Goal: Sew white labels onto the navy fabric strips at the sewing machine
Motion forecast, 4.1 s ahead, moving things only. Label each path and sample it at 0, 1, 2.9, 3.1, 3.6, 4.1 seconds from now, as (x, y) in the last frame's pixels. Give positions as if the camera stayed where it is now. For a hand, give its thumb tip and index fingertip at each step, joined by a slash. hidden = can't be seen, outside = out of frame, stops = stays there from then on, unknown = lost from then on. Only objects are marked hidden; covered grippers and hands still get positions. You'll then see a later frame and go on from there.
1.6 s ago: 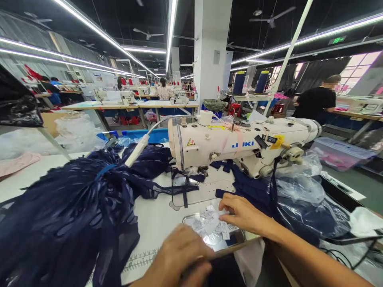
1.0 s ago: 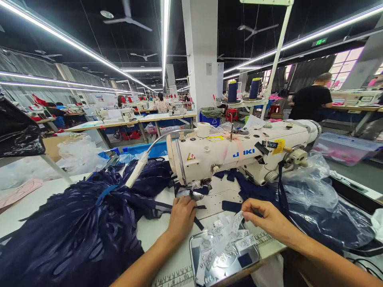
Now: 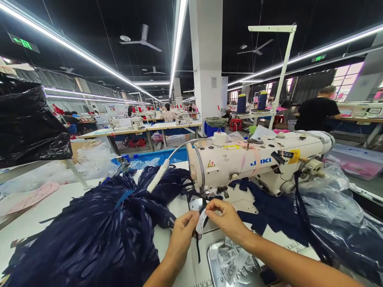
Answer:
navy fabric strip: (195, 227) (201, 224) (211, 214) (212, 215) (211, 216) (206, 216)
small navy fabric piece: (215, 198) (215, 198) (215, 198) (215, 198) (222, 204) (213, 210)
left hand: (203, 213)/(203, 223) (211, 224)/(210, 226) (209, 219)/(208, 226) (209, 219)/(208, 226) (208, 219)/(207, 226) (203, 218)/(203, 224)
right hand: (206, 210)/(206, 214) (209, 218)/(213, 221) (234, 184)/(229, 184) (228, 207)/(226, 209) (229, 218)/(231, 219) (215, 210)/(216, 214)

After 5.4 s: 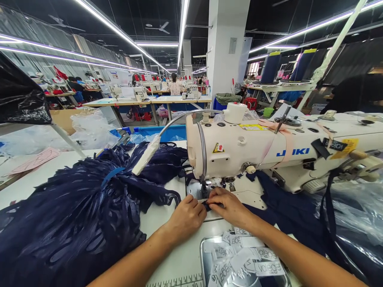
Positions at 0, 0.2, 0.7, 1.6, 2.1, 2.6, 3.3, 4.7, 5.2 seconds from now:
navy fabric strip: (206, 206) (205, 204) (205, 197) (205, 191) (205, 188) (196, 196) (204, 190) (201, 188) (188, 176)
small navy fabric piece: (207, 203) (208, 199) (205, 191) (204, 188) (205, 185) (204, 193) (206, 191) (205, 191) (209, 193)
left hand: (203, 209)/(201, 214) (202, 209)/(199, 215) (205, 213)/(207, 215) (206, 204)/(210, 206) (206, 199)/(209, 203) (186, 197)/(193, 199) (203, 197)/(202, 200) (193, 195)/(201, 191) (195, 190)/(197, 188)
right hand: (211, 204)/(207, 208) (212, 212)/(207, 212) (220, 203)/(208, 197) (222, 198)/(207, 192) (221, 194)/(208, 188) (213, 202)/(207, 196) (213, 200)/(205, 199) (213, 195)/(207, 188) (220, 207)/(217, 203)

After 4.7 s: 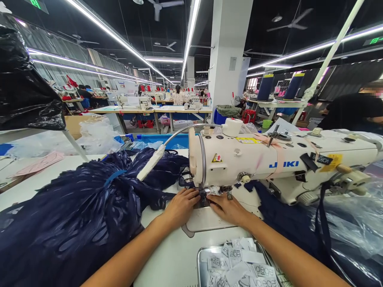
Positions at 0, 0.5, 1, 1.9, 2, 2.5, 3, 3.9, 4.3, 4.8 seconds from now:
navy fabric strip: (200, 196) (188, 184) (188, 183) (184, 186) (184, 191) hidden hidden hidden hidden hidden
navy fabric strip: hidden hidden hidden hidden hidden hidden (213, 254) (213, 220) (214, 222) (208, 225)
white printed label: hidden hidden hidden hidden hidden hidden hidden (263, 254) (226, 250) (215, 223)
left hand: (193, 203)/(201, 199) (195, 198)/(196, 197) (196, 197)/(198, 197) (196, 203)/(198, 197) (190, 216)/(194, 207) (153, 196)/(164, 191) (197, 239)/(195, 242) (223, 217)/(216, 223) (224, 224)/(219, 227) (223, 228)/(217, 229)
right hand: (212, 204)/(206, 197) (219, 217)/(216, 213) (220, 213)/(216, 217) (221, 205)/(213, 207) (222, 205)/(212, 207) (218, 200)/(217, 203) (253, 209)/(254, 213) (267, 248)/(269, 256) (230, 235)/(230, 237) (217, 217)/(218, 221)

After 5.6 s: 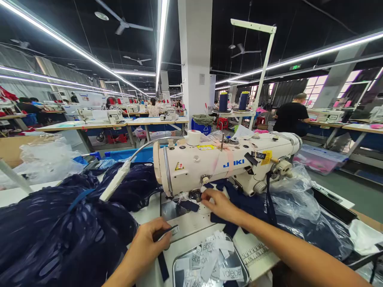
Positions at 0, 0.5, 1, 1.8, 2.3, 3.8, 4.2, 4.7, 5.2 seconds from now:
navy fabric strip: (160, 237) (183, 221) (179, 227) (181, 225) (182, 226) (181, 212) (181, 209) (176, 209) (176, 208)
small navy fabric piece: (189, 206) (189, 206) (190, 210) (182, 217) (183, 221) (180, 207) (180, 205) (181, 212) (181, 208)
left hand: (174, 229)/(173, 238) (182, 226)/(179, 232) (177, 231)/(175, 237) (178, 228)/(177, 233) (178, 230)/(177, 235) (184, 226)/(185, 224) (184, 221)/(186, 220) (166, 226)/(175, 217) (177, 218)/(179, 218)
right hand: (202, 203)/(201, 203) (208, 195)/(204, 196) (197, 226)/(199, 227) (184, 216)/(184, 223) (185, 223)/(181, 229) (197, 214)/(183, 212) (194, 210)/(182, 210) (190, 214)/(184, 211) (187, 219)/(180, 218)

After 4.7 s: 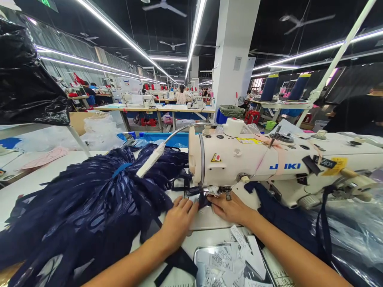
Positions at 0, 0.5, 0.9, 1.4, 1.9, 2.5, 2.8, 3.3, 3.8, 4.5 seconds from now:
navy fabric strip: (199, 197) (200, 195) (199, 194) (198, 195) (199, 194) (193, 190) (185, 180) (185, 184) (186, 187) (188, 197)
left hand: (189, 211)/(198, 204) (200, 206)/(202, 206) (200, 205)/(202, 209) (196, 212)/(203, 208) (192, 215)/(202, 205) (193, 202)/(192, 199) (192, 198)/(196, 194) (192, 198)/(196, 194) (191, 199)/(197, 201) (189, 194)/(191, 199)
right hand: (213, 206)/(207, 200) (210, 209)/(202, 206) (213, 211)/(204, 208) (214, 209)/(205, 207) (209, 210)/(204, 203) (209, 202)/(210, 196) (216, 214)/(215, 204) (218, 212)/(216, 208) (217, 209)/(216, 210) (217, 209)/(213, 210)

